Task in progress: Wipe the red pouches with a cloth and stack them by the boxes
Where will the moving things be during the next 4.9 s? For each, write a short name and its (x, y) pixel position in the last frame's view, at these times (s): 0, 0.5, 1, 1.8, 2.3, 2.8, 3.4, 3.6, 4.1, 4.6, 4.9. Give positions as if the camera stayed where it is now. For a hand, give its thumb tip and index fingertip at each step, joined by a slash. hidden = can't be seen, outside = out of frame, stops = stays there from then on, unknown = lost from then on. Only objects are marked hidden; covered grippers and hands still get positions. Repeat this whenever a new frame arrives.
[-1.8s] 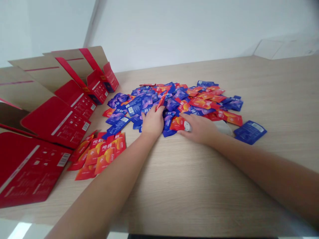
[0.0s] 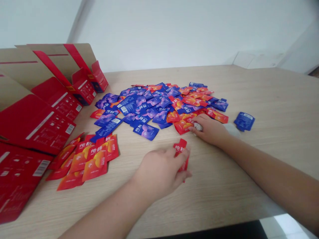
white cloth: (198, 126) (191, 145) (193, 149) (180, 165) (181, 146) (184, 146) (182, 148) (186, 136) (188, 170) (184, 139) (186, 139)
red pouch: (181, 154) (195, 180) (195, 182) (180, 155) (181, 161) (183, 162) (183, 161) (184, 159) (181, 155) (184, 159) (184, 159)
left hand: (188, 172)/(187, 151) (195, 192)/(197, 167) (203, 210)/(207, 181) (188, 177)/(173, 138) (188, 178)/(172, 136) (185, 185)/(177, 136) (186, 185)/(178, 136) (187, 184)/(177, 137) (184, 185)/(178, 138) (185, 184)/(178, 138) (185, 187)/(177, 139)
right hand: (191, 127)/(192, 120) (188, 145)/(189, 137) (197, 153)/(186, 146) (189, 169)/(180, 168) (184, 148)/(177, 146) (192, 149)/(183, 148) (184, 153)/(179, 150) (187, 140)/(182, 136) (195, 180)/(185, 175) (183, 144)/(180, 142) (188, 143)/(183, 139)

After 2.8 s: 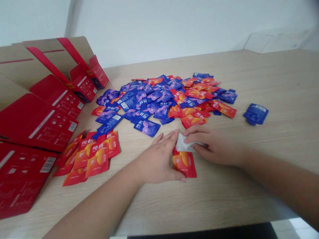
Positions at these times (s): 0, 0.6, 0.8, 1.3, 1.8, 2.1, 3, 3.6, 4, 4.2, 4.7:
white cloth: (185, 143) (183, 145) (189, 132) (190, 168) (187, 136) (188, 135) (186, 136) (189, 165) (185, 141) (189, 132) (192, 170)
red pouch: (184, 160) (185, 158) (186, 156) (182, 153) (186, 157) (186, 157) (186, 157) (181, 153) (186, 157) (186, 156) (181, 151)
left hand: (187, 184)/(179, 132) (188, 183)/(179, 133) (189, 183)/(178, 133) (185, 183)/(180, 135) (187, 182)/(179, 134) (187, 185)/(179, 136) (188, 179)/(178, 136) (185, 174)/(176, 138) (189, 176)/(176, 138) (189, 174)/(176, 138) (186, 172)/(176, 138)
right hand: (195, 146)/(184, 145) (186, 150)/(180, 147) (190, 136)/(185, 132) (198, 179)/(187, 174) (185, 141)/(182, 138) (190, 140)/(185, 135) (188, 140)/(181, 137) (193, 178)/(182, 174) (185, 145)/(180, 142) (188, 135)/(185, 130) (201, 173)/(186, 177)

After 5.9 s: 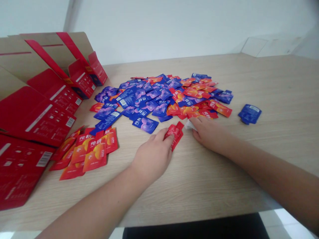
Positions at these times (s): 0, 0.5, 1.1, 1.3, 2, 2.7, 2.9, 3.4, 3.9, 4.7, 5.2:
white cloth: (190, 125) (181, 154) (183, 137) (184, 134) (181, 147) (182, 149) (180, 148) (189, 123) (191, 122) (194, 122) (195, 121)
red pouch: (174, 135) (177, 140) (179, 147) (178, 147) (177, 145) (177, 145) (178, 145) (178, 145) (98, 136) (89, 155) (89, 155)
blue pouch: (146, 124) (146, 124) (146, 124) (146, 124) (146, 124) (146, 124) (146, 124) (146, 124) (146, 124) (152, 127) (170, 127)
left hand: (170, 147)/(175, 136) (187, 166)/(175, 125) (184, 166)/(174, 130) (184, 167)/(175, 131) (183, 159)/(172, 126) (182, 161)/(173, 131) (184, 163)/(174, 133) (177, 149)/(178, 137) (98, 144)/(104, 133) (164, 141)/(157, 129) (191, 148)/(181, 139)
right hand: (194, 129)/(189, 123) (186, 157)/(178, 154) (184, 140)/(178, 135) (185, 138)/(178, 130) (182, 152)/(175, 149) (183, 151)/(176, 145) (182, 153)/(174, 147) (187, 125)/(184, 122) (189, 123)/(187, 119) (193, 123)/(191, 120) (193, 122)/(191, 119)

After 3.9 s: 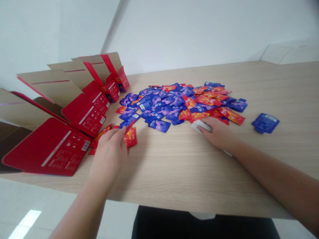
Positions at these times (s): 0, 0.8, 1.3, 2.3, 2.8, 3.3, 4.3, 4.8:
white cloth: (201, 126) (205, 126) (205, 126) (214, 119) stops
red pouch: (127, 130) (118, 144) stops
red pouch: (199, 116) (199, 116) (199, 116) (212, 134) (202, 146) (196, 153) stops
blue pouch: (159, 125) (165, 129) (181, 129) (154, 128) stops
left hand: (126, 136)/(129, 129) (175, 141)/(170, 130) (200, 149)/(191, 141) (198, 141)/(202, 133) unknown
right hand: (199, 127)/(198, 123) (203, 128)/(201, 124) (204, 127)/(201, 124) (212, 120)/(213, 118) stops

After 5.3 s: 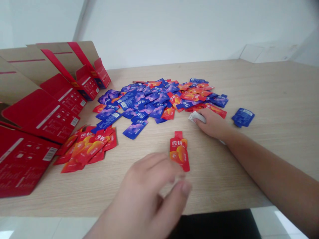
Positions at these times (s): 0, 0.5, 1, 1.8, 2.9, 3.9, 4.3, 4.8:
white cloth: (197, 118) (183, 152) (184, 128) (177, 147) (184, 134) (187, 131) (192, 154) (188, 131)
red pouch: (179, 153) (182, 148) (182, 145) (181, 142) (185, 147) (185, 147) (183, 144) (185, 147)
left hand: (187, 175)/(187, 168) (190, 165)/(178, 128) (190, 159)/(174, 123) (188, 159)/(176, 125) (185, 159)/(179, 126) (184, 163)/(180, 127) stops
right hand: (194, 120)/(195, 116) (185, 153)/(178, 148) (182, 132)/(181, 129) (180, 148)/(178, 149) (185, 138)/(178, 134) (187, 135)/(182, 130) (197, 156)/(189, 158) (187, 134)/(183, 132)

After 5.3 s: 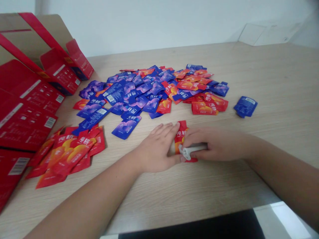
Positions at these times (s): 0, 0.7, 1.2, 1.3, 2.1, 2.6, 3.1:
white cloth: (187, 124) (185, 122) (189, 151) (188, 145) (189, 112) (190, 114) (181, 127)
red pouch: (182, 141) (185, 142) (181, 138) (182, 138) (175, 129) (178, 139) (178, 141)
left hand: (187, 160)/(179, 126) (186, 158)/(177, 123) (186, 158)/(176, 121) (187, 160)/(176, 121) (178, 150)/(183, 136) (178, 144)/(172, 139) (188, 156)/(172, 119)

